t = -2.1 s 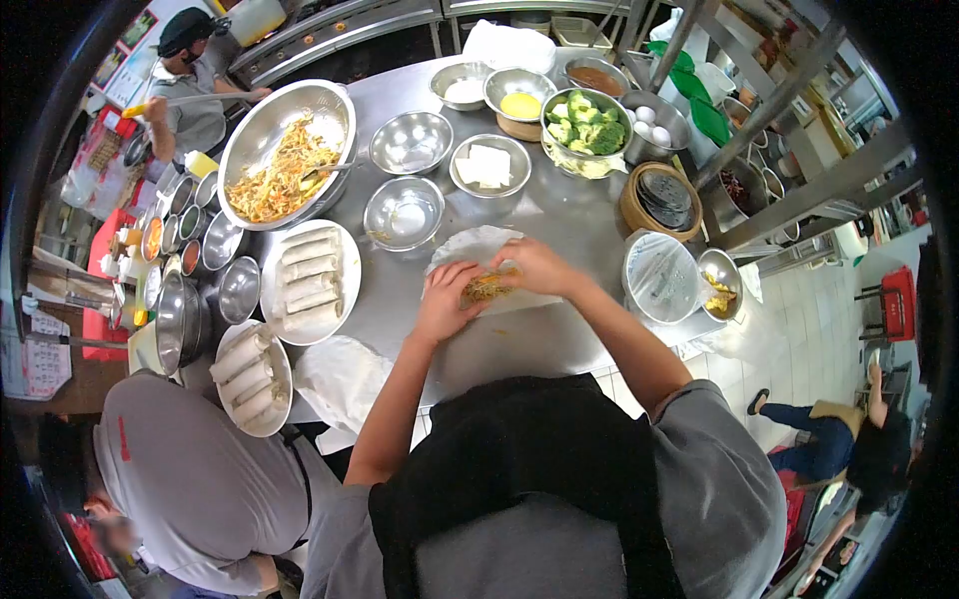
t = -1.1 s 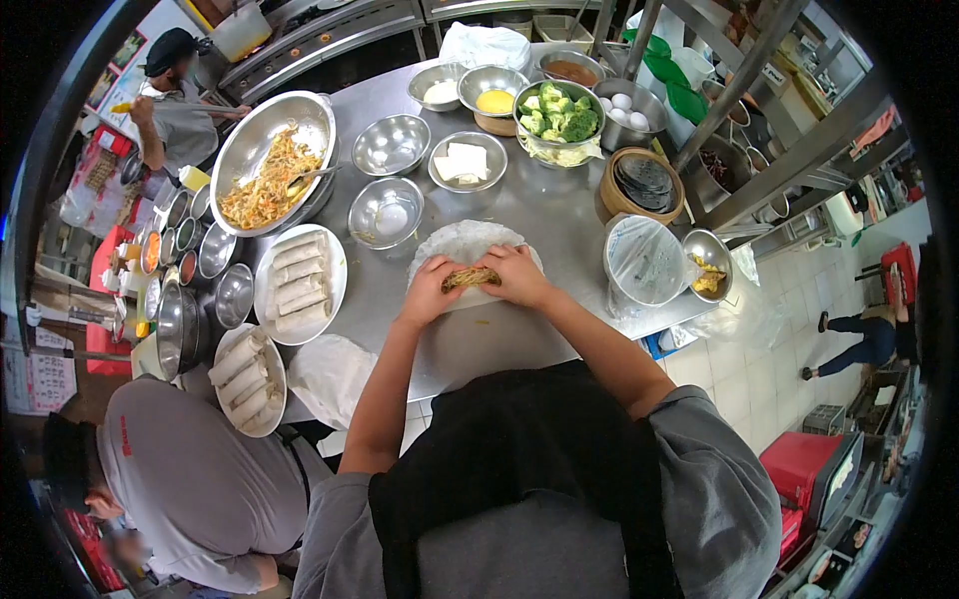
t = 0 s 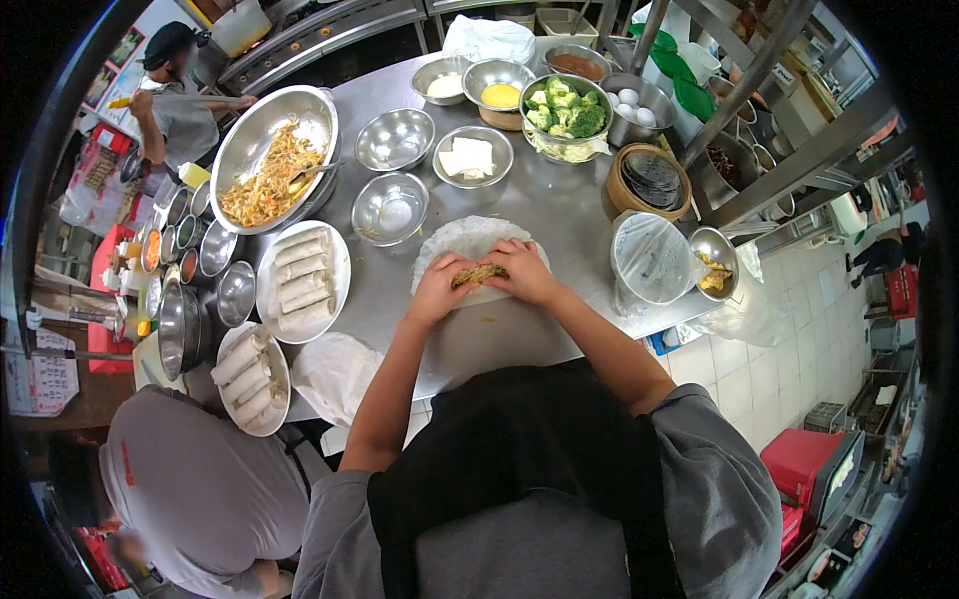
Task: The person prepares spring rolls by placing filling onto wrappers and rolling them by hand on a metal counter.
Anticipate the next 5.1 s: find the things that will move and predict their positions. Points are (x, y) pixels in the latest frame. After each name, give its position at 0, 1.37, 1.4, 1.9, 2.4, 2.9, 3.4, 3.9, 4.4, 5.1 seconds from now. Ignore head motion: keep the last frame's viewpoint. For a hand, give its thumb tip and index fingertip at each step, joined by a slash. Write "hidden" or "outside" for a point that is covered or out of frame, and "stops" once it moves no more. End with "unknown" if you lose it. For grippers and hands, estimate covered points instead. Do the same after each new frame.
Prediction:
left hand: (474, 294)/(474, 264) (462, 292)/(456, 264) (461, 290)/(456, 263) (488, 281)/(485, 262) (475, 300)/(470, 256) (456, 291)/(454, 267) (418, 282)/(406, 280) (434, 288)/(417, 282) (436, 293)/(423, 297) (465, 286)/(465, 277)
right hand: (489, 291)/(481, 263) (505, 280)/(497, 254) (506, 278)/(498, 252) (512, 280)/(504, 258) (513, 287)/(504, 256) (508, 278)/(500, 257) (541, 256)/(549, 246) (536, 267)/(540, 259) (537, 269)/(542, 257) (535, 268)/(548, 256)

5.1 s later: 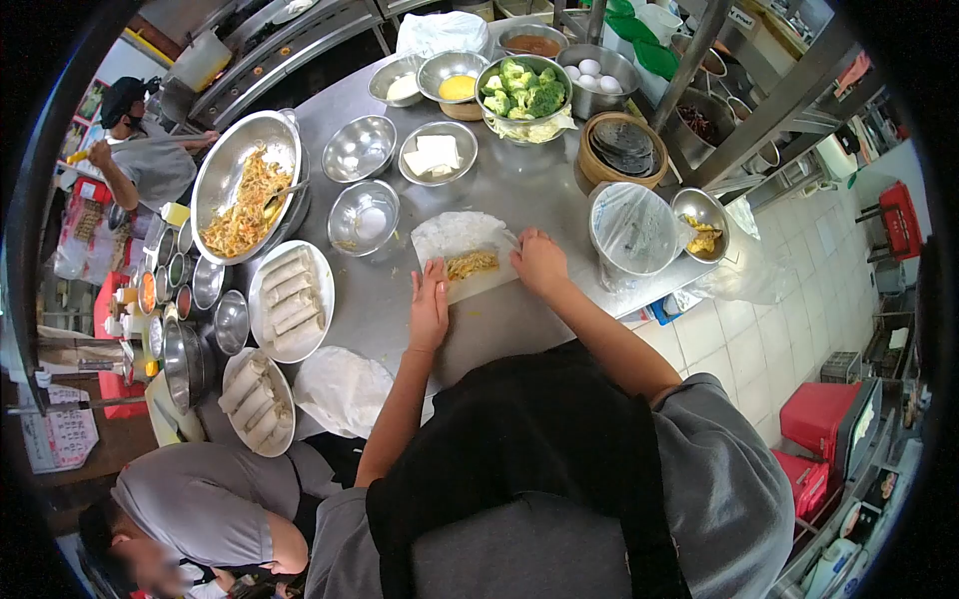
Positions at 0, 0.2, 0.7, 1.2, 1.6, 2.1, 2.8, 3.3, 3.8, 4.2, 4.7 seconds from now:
left hand: (444, 283)/(444, 275) (435, 283)/(439, 266) (445, 293)/(445, 263) (448, 295)/(449, 264) (465, 285)/(462, 267) (455, 284)/(453, 265) (457, 292)/(448, 270) (460, 304)/(447, 291) (457, 291)/(451, 288) (459, 301)/(454, 297) (468, 305)/(457, 294)
right hand: (514, 256)/(526, 241) (516, 258)/(526, 248) (508, 255)/(513, 240) (474, 262)/(472, 227) (474, 265)/(463, 236) (474, 279)/(460, 258) (472, 282)/(460, 261) (480, 297)/(475, 283) stops

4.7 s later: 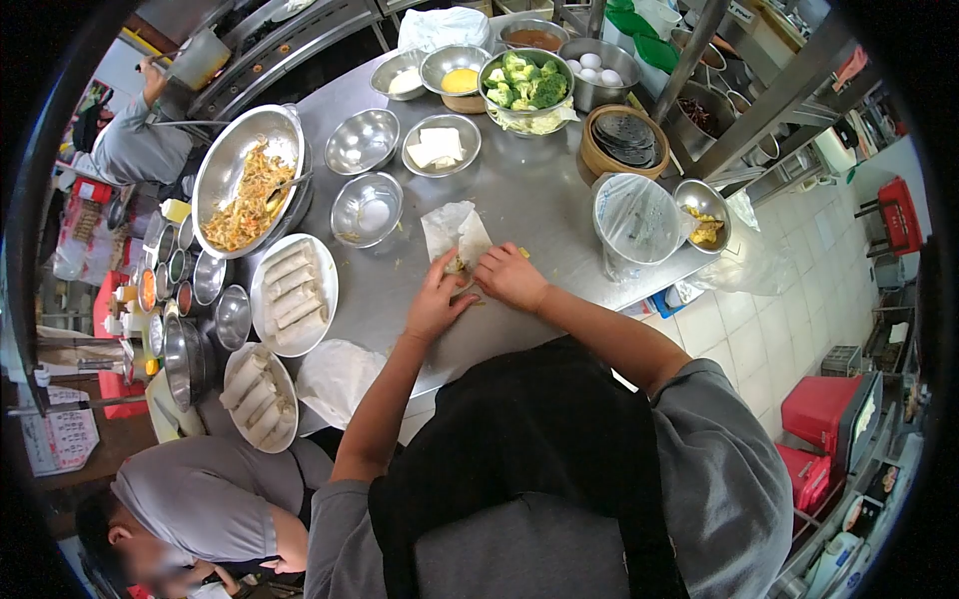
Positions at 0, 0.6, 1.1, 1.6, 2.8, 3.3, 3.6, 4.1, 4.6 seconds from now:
left hand: (473, 295)/(461, 284) (467, 279)/(461, 276) (463, 270)/(462, 259) (465, 273)/(459, 251) (448, 265)/(451, 255) (443, 249)/(446, 241) (444, 248)/(452, 244) (458, 268)/(456, 249) (467, 272)/(472, 246)
right hand: (482, 285)/(484, 278) (488, 290)/(481, 268) (487, 264)/(484, 254) (479, 247)/(478, 243) (479, 247)/(478, 242) stops

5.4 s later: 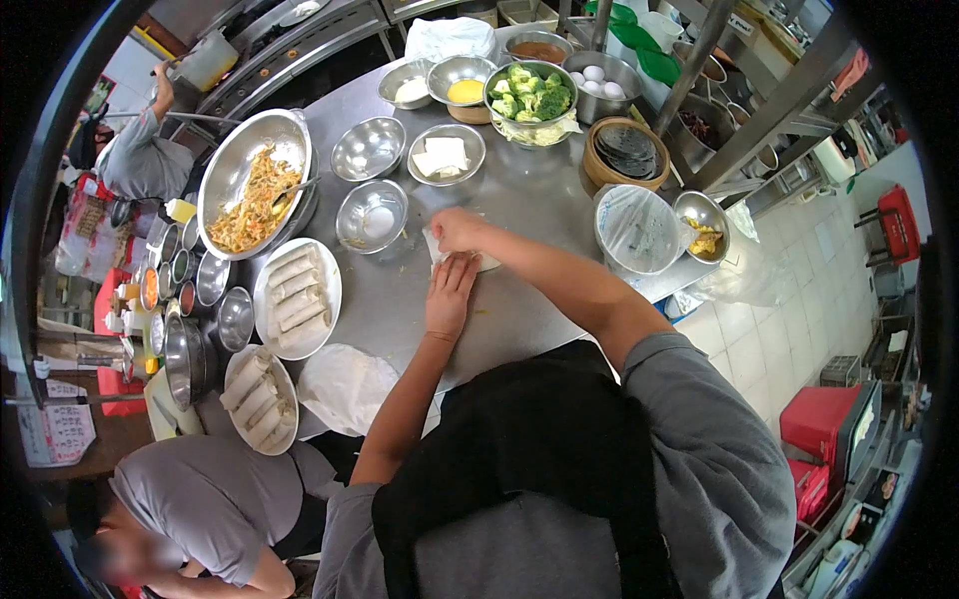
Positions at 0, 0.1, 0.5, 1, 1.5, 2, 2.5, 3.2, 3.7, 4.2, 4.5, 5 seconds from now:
right hand: (441, 250)/(438, 239) (450, 249)/(446, 238) (454, 242)/(452, 238) (489, 277)/(476, 251) (484, 269)/(474, 252) (481, 277)/(468, 252) (478, 276)/(472, 257) (472, 279)/(464, 258) (474, 275)/(465, 257) (474, 275)/(464, 253) stops

